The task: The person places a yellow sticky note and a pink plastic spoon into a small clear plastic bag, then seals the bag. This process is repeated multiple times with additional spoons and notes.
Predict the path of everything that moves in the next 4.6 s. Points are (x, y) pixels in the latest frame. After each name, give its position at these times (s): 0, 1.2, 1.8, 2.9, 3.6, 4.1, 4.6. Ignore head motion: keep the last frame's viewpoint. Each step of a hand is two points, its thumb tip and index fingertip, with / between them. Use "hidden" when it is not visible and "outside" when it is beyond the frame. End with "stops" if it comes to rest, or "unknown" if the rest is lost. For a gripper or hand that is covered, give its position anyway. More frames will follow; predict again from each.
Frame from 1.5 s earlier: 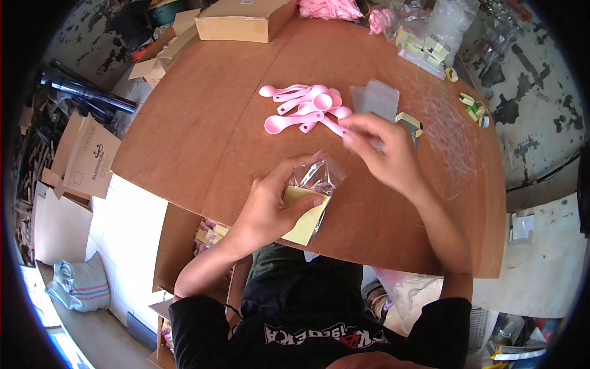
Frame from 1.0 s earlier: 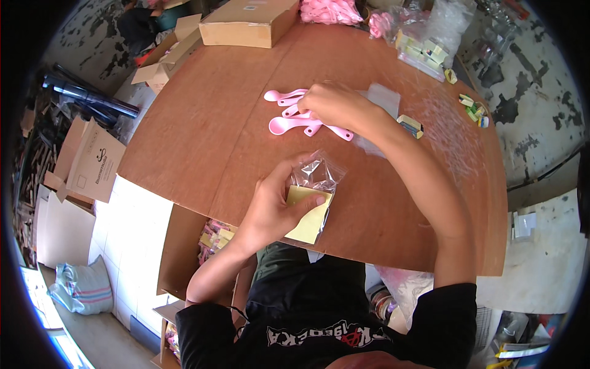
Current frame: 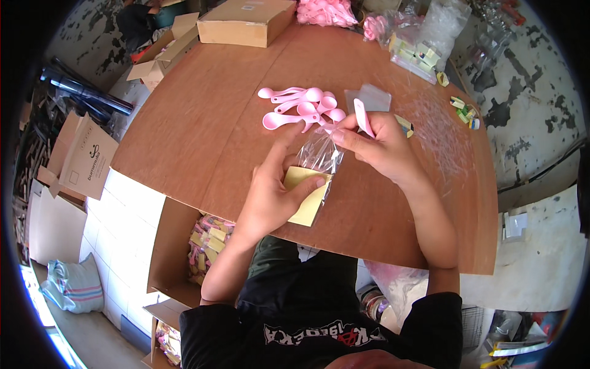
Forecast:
clear plastic bag with yellow card: (313, 177) (325, 182) (319, 186) (341, 200) (354, 202) (370, 203) (345, 176)
pink plastic spoon: (363, 122) (349, 140) (322, 154) (328, 202) (335, 198) (360, 206) (343, 166)
left hand: (325, 180)/(302, 126) (340, 187)/(328, 135) (333, 174)/(313, 123) (335, 168)/(343, 164) (349, 186)/(357, 168) (345, 183)/(359, 164) (341, 141)/(346, 118)
right hand: (335, 138)/(334, 138) (374, 102)/(330, 101) (332, 134)/(336, 129) (365, 177)/(358, 169) (375, 174)/(379, 165) (434, 160)/(434, 156) (429, 144)/(431, 127)

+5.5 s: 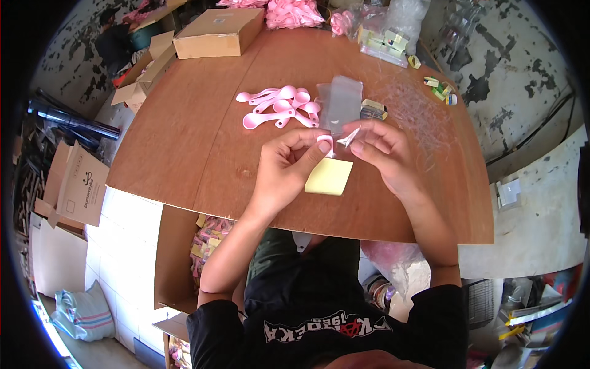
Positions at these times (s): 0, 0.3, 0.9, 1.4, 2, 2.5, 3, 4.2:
clear plastic bag with yellow card: (330, 170) (331, 180) (329, 190) (306, 228) hidden hidden hidden hidden
pink plastic spoon: (326, 148) (322, 159) (320, 172) (296, 214) hidden hidden hidden hidden
clear plastic bag: hidden hidden hidden hidden (344, 103) (346, 105) (347, 105) (300, 145)
yellow card with blue printed front: (372, 113) (372, 113) (372, 113) (372, 113) (372, 113) (372, 113) (372, 113) (340, 212)
left hand: (327, 147)/(330, 139) (315, 152)/(322, 141) (302, 167)/(318, 161) (299, 233)/(300, 212) (282, 290)/(287, 265) (335, 199)/(343, 184) (313, 140)/(328, 126) (289, 141)/(283, 125)
right hand: (353, 140)/(346, 134) (349, 150)/(344, 142) (355, 165)/(346, 164) (335, 184)/(335, 170) (340, 138)/(343, 121) (339, 129)/(341, 127) (351, 117)/(350, 118) (363, 238)/(357, 226)

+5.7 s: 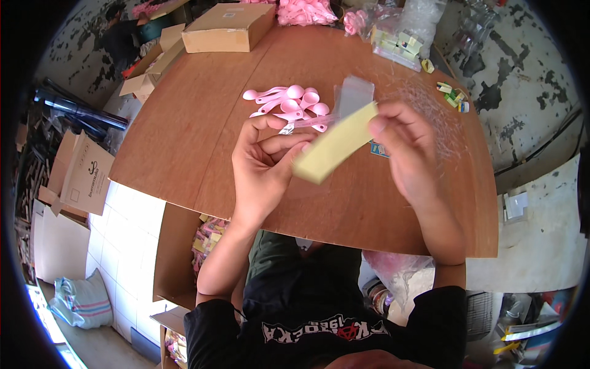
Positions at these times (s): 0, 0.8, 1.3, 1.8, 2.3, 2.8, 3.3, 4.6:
clear plastic bag: (293, 132) (317, 137) (313, 190) (272, 184) (266, 180) (296, 178) (296, 186) hidden
yellow card with blue printed front: (337, 143) (322, 169) (318, 202) (277, 205) (273, 198) (296, 195) (301, 209) hidden
pink plastic spoon: (274, 118) (274, 118) (274, 118) (274, 118) (300, 102) (315, 135) (300, 177) hidden
left hand: (306, 146)/(285, 122) (322, 157)/(311, 124) (319, 174)/(316, 145) (284, 194)/(260, 147) (282, 188)/(252, 139) (308, 188)/(284, 133) (313, 185)/(282, 124) (309, 208)/(332, 156)
right hand: (373, 126)/(366, 119) (343, 151)/(342, 141) (336, 184)/(328, 172) (304, 115)/(295, 103) (328, 91)/(322, 83) (344, 102)/(336, 90) (309, 163)/(310, 152) (332, 157)/(337, 151)

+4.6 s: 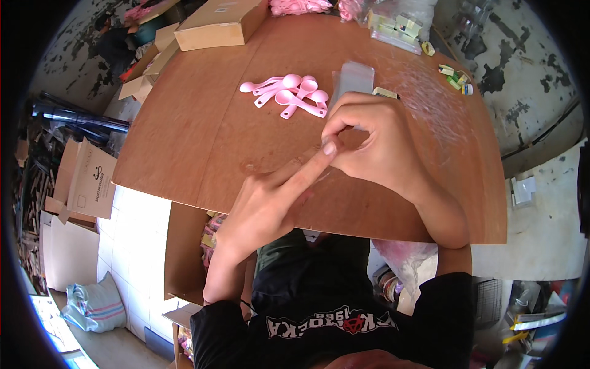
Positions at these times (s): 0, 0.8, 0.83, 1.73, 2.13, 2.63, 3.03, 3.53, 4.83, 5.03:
clear plastic bag: hidden (332, 176) (335, 175) (327, 173) (332, 180) (335, 185) (336, 185) (338, 186) (329, 193) (329, 195)
yellow card with blue printed front: hidden (325, 203) (328, 204) (324, 191) (332, 195) (331, 197) (332, 198) (332, 197) (327, 206) (327, 207)
pink plastic spoon: hidden (325, 167) (328, 167) (311, 159) (320, 163) (320, 171) (320, 174) (320, 172) (315, 175) (315, 176)
left hand: (311, 197)/(330, 142) (343, 177)/(291, 96) (345, 178)/(292, 96) (324, 159)/(317, 127) (313, 158)/(320, 145) (309, 165)/(320, 158) (317, 186)/(324, 164) (314, 191)/(321, 189) (304, 197)/(314, 193) (299, 195)/(311, 192)
right hand: (331, 143)/(336, 137) (367, 145)/(361, 130) (358, 146)/(353, 132) (347, 152)/(340, 141) (353, 155)/(346, 147) (361, 168)/(349, 166) (362, 168)/(349, 167) (361, 170)/(350, 171) (358, 173)/(346, 175) (358, 174)/(346, 176)

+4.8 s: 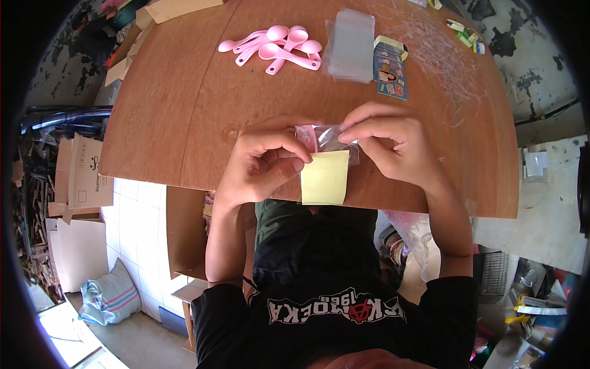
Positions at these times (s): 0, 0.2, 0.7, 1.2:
left hand: (297, 167)/(308, 164) (290, 165)/(304, 161) (282, 166)/(295, 166) (306, 172)/(299, 162)
right hand: (361, 136)/(346, 140) (361, 137)/(346, 140) (363, 147)/(344, 151) (340, 168)/(345, 155)

